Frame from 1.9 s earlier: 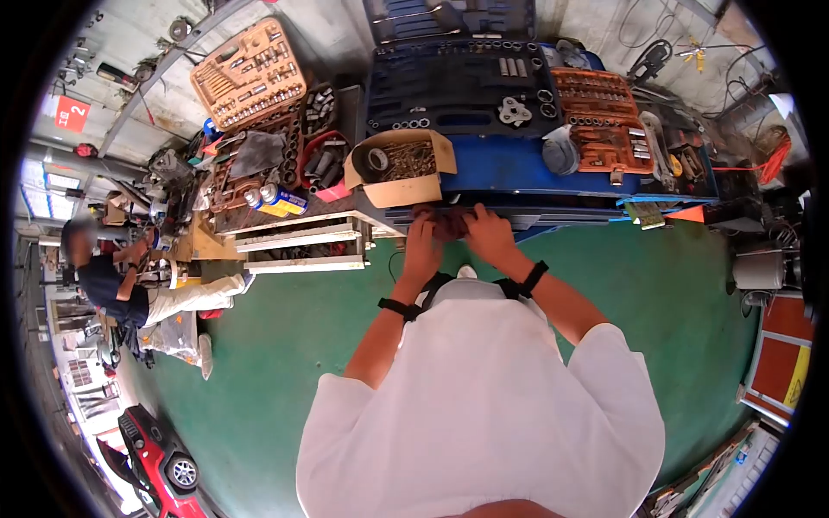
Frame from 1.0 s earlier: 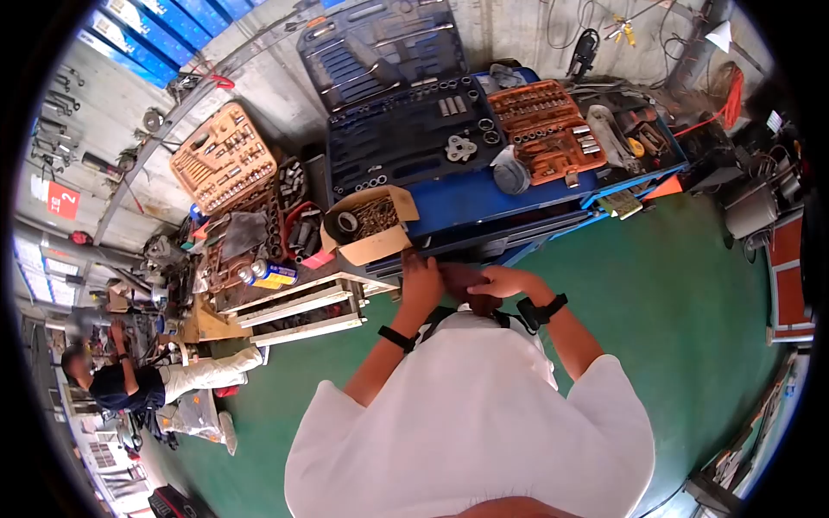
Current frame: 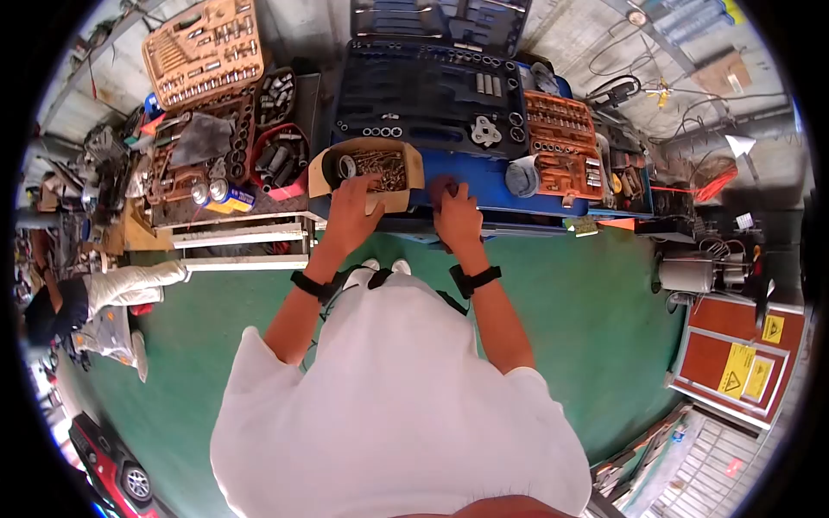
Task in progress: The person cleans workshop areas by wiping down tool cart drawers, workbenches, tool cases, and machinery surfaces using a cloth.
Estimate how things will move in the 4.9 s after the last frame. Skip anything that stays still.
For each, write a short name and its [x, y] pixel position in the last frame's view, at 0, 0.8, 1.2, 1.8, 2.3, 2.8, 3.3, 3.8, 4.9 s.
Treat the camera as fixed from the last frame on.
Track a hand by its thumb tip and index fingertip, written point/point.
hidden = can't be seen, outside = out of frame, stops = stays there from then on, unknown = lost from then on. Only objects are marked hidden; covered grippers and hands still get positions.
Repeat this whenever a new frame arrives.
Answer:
maroon cloth: [443, 192] [436, 200] [461, 182] [467, 210] [542, 218] [551, 220] [554, 227] [575, 223] [572, 133]
left hand: [379, 201]/[378, 174] [380, 201]/[380, 187] [379, 202]/[381, 188] [383, 200]/[384, 186] [387, 200]/[389, 191] [392, 201]/[390, 188] [393, 204]/[394, 190] [394, 203]/[391, 190] [424, 179]/[429, 171]
right hand: [441, 213]/[447, 196] [430, 215]/[442, 207] [453, 196]/[466, 191] [463, 214]/[479, 208] [535, 221]/[547, 220] [547, 226]/[555, 220] [550, 235]/[558, 223] [574, 223]/[583, 220] [613, 144]/[586, 109]

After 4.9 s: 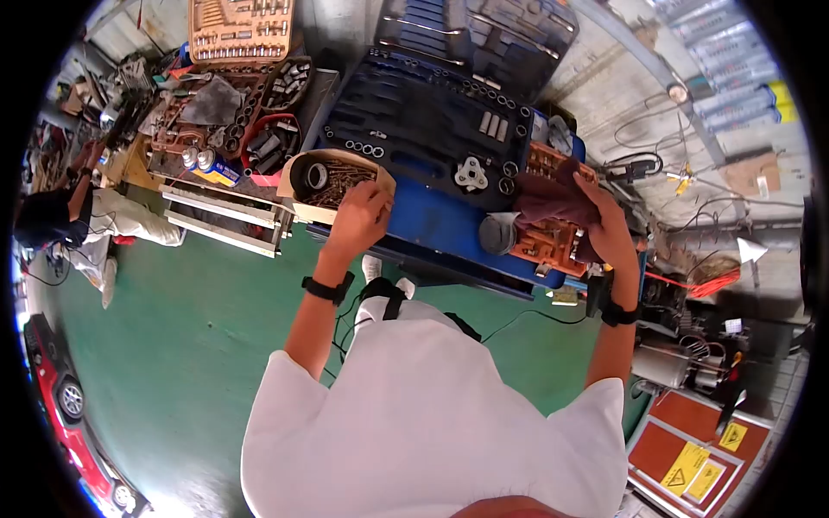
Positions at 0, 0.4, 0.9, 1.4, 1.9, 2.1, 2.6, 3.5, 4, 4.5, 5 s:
maroon cloth: [557, 201] [511, 163] [441, 154] [492, 129] [600, 37] [553, 27] [497, 12] [481, 10] outside [461, 10] [466, 20]
left hand: [382, 209]/[388, 202] [429, 206]/[418, 151] [431, 197]/[444, 173] [404, 212]/[415, 196] [384, 218]/[389, 210] [382, 229]/[387, 220] stops
right hand: [602, 224]/[581, 177] [559, 165]/[538, 114] [427, 169]/[450, 125] [500, 143]/[502, 103] [603, 41]/[607, 29] [558, 26]/[564, 16] [507, 18]/[504, 2] [487, 16]/outside [476, 6]/outside [471, 12]/outside [476, 17]/[472, 2]

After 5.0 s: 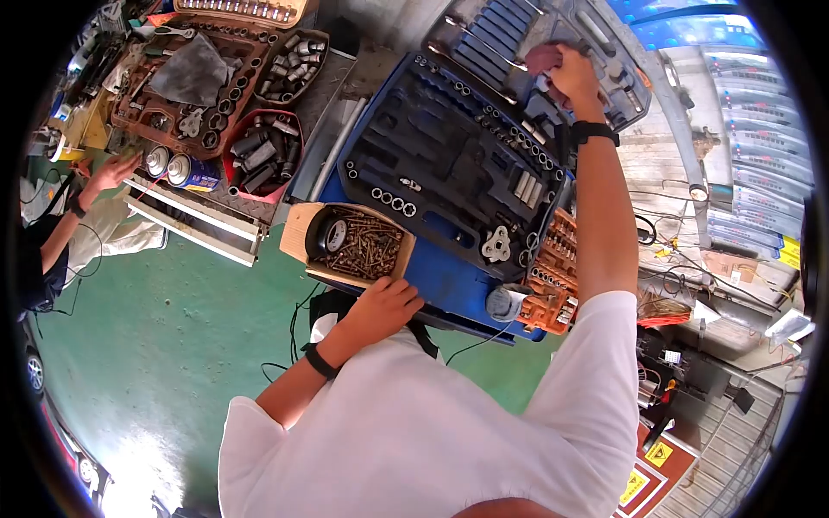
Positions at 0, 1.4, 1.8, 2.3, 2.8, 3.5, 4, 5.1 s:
maroon cloth: [544, 61] [428, 409] [428, 387] [303, 304] [303, 142] [376, 80] [327, 165] [356, 81]
cardboard box of screws: [351, 245] [351, 245] [351, 245] [351, 245] [351, 247] [410, 273] [414, 276] [416, 276]
left hand: [407, 309]/[416, 303] [421, 418]/[440, 368] [420, 386]/[417, 339] [293, 311]/[290, 256] [313, 109]/[305, 76] [372, 86]/[388, 66] [321, 177]/[332, 157] [367, 87]/[374, 69]
right hand: [557, 64]/[559, 42] [426, 435]/[452, 414] [441, 407]/[460, 382] [301, 384]/[288, 354] [404, 278]/[418, 262] [441, 307]/[449, 301] stops

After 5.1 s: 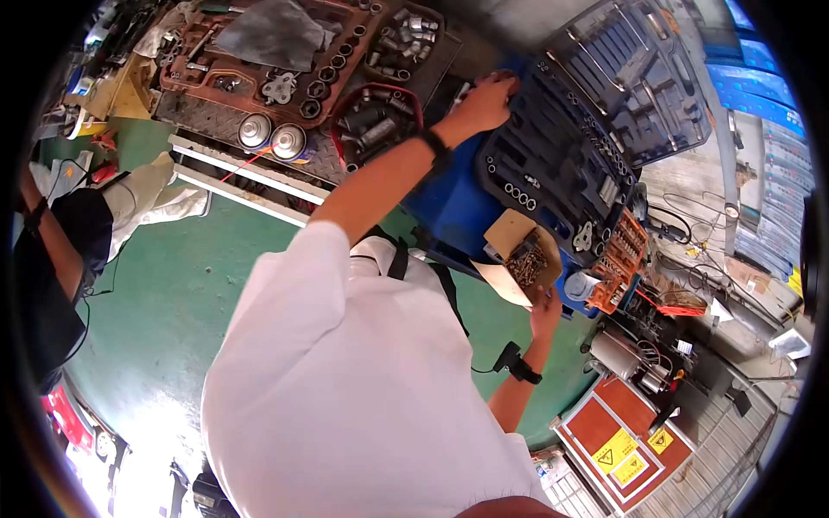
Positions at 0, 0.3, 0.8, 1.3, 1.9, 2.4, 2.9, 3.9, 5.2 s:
maroon cloth: [499, 80] [503, 80] [470, 96] [451, 144] [409, 224] [411, 288] [466, 304] [502, 323] hidden
cardboard box of screws: [522, 260] [520, 260] [520, 259] [511, 263] [497, 239] [485, 233] stops
left hand: [511, 89]/[517, 73] [519, 67]/[522, 53] [476, 90]/[478, 82] [451, 153]/[459, 137] [415, 213]/[435, 191] [411, 287]/[419, 264] [460, 306]/[465, 281] [467, 335]/[500, 324] [429, 257]/[419, 253]
right hand: [539, 287]/[544, 281] [542, 288]/[543, 282] [541, 288]/[541, 282] [546, 277]/[545, 268] [535, 266]/[537, 258] [530, 277]/[533, 271] [474, 331]/[492, 290] [494, 339]/[521, 309] [567, 341]/[574, 333]

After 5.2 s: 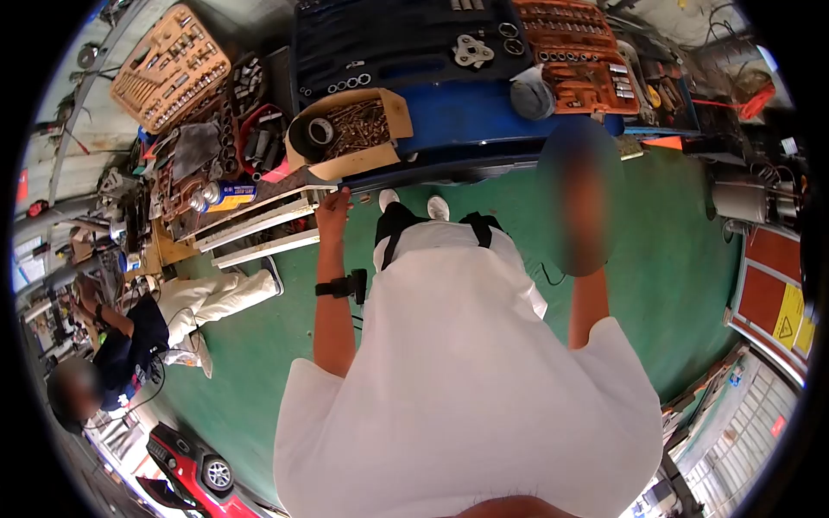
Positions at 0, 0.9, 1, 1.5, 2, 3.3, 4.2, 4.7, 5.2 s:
maroon cloth: hidden hidden hidden [571, 183] [491, 189] [381, 199] [433, 186] [406, 191] [577, 217]
left hand: [346, 191]/[348, 196] [348, 190]/[351, 190] [347, 189]/[349, 188] [347, 185]/[351, 191] [370, 225]/[373, 216] [376, 196]/[389, 184] [439, 181]/[443, 179] [424, 181]/[399, 189] [565, 228]/[567, 205]
right hand: [577, 171]/[583, 158] [547, 186]/[549, 166] [551, 188]/[553, 167] [571, 174]/[589, 155] [482, 203]/[493, 160] [452, 196]/[447, 181] [567, 217]/[560, 206] [589, 186]/[582, 179] [585, 212]/[572, 191]

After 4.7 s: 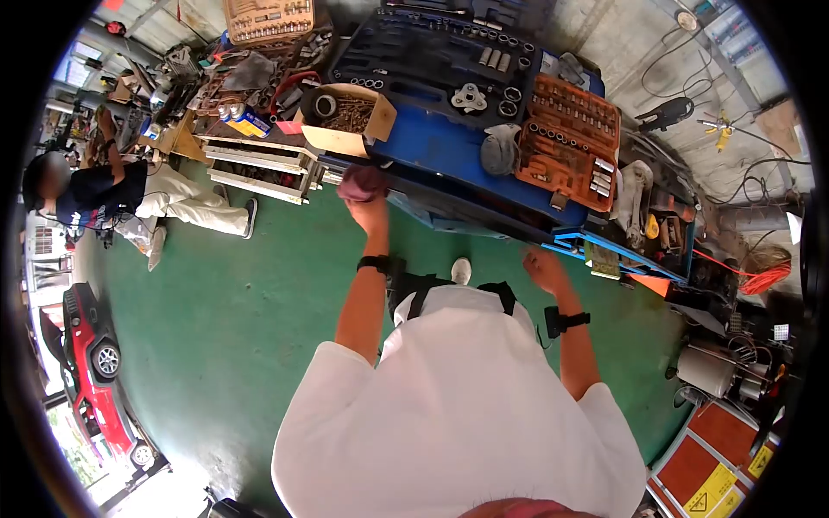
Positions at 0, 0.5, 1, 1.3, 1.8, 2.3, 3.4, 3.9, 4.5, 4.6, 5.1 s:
maroon cloth: [363, 184] [497, 279] [439, 221] [469, 218] [466, 212] [530, 231] [570, 256] [568, 253] [612, 193] [613, 184] [613, 167]
left hand: [381, 184]/[359, 179] [484, 287]/[496, 267] [446, 238]/[447, 227] [473, 250]/[480, 236] [428, 213]/[435, 202] [424, 222]/[430, 191] [426, 211]/[423, 191] [427, 212]/[424, 193] [436, 202]/[422, 190] [437, 201]/[420, 186] [443, 204]/[423, 188]
right hand: [527, 261]/[524, 253] [503, 275]/[496, 248] [451, 243]/[446, 221] [474, 241]/[462, 215] [471, 230]/[462, 216] [529, 250]/[528, 228] [571, 266]/[576, 250] [572, 261]/[574, 243] [606, 202]/[619, 182] [606, 188]/[616, 167] [609, 176]/[615, 153]

